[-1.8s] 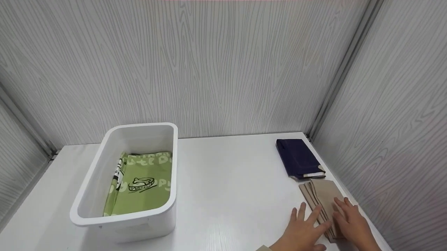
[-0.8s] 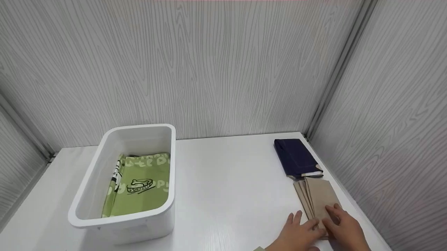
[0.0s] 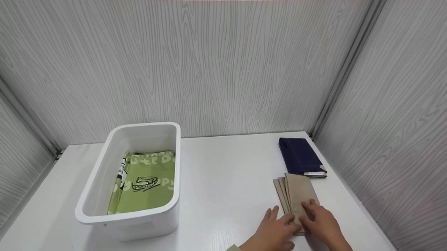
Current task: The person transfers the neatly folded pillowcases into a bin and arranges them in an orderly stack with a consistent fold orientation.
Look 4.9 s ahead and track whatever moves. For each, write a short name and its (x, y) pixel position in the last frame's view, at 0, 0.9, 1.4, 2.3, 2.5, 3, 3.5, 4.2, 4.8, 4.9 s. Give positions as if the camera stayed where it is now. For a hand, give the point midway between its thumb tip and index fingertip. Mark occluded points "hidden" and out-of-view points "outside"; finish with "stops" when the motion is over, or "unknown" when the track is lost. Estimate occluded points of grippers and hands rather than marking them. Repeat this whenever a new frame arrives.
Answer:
beige folded pillowcase: (298, 201) (274, 197) (258, 195) (251, 193) (251, 193) (250, 193) (251, 191) (252, 192) (253, 196) (253, 197)
left hand: (296, 232) (269, 225) (255, 222) (230, 187) (220, 182) (220, 181) (224, 179) (228, 176) (232, 173) (234, 173)
right hand: (299, 206) (273, 202) (259, 198) (267, 181) (272, 179) (271, 179) (273, 178) (267, 180) (263, 182) (262, 182)

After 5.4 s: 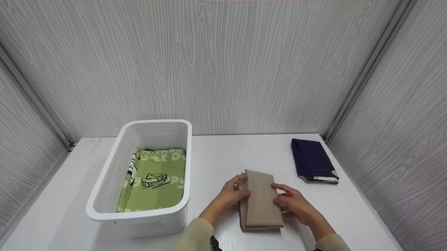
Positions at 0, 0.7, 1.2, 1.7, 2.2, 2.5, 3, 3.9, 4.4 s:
beige folded pillowcase: (261, 200) (261, 199) (260, 196) (261, 193) (261, 189) (259, 188) (257, 184) (256, 180) (256, 178)
left hand: (247, 180) (247, 185) (247, 182) (248, 179) (247, 175) (245, 174) (243, 171) (241, 165) (242, 165)
right hand: (270, 188) (270, 188) (270, 186) (271, 183) (270, 180) (268, 179) (267, 176) (266, 171) (266, 170)

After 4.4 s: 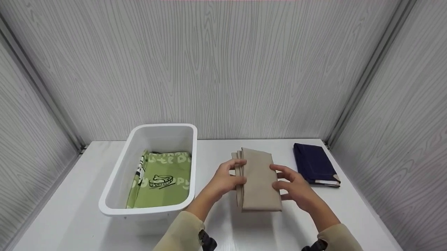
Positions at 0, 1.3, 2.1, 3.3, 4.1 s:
beige folded pillowcase: (258, 180) (251, 173) (247, 168) (234, 165) (224, 163)
left hand: (244, 167) (237, 159) (232, 155) (220, 152) (208, 150)
right hand: (268, 172) (262, 163) (257, 159) (246, 155) (236, 152)

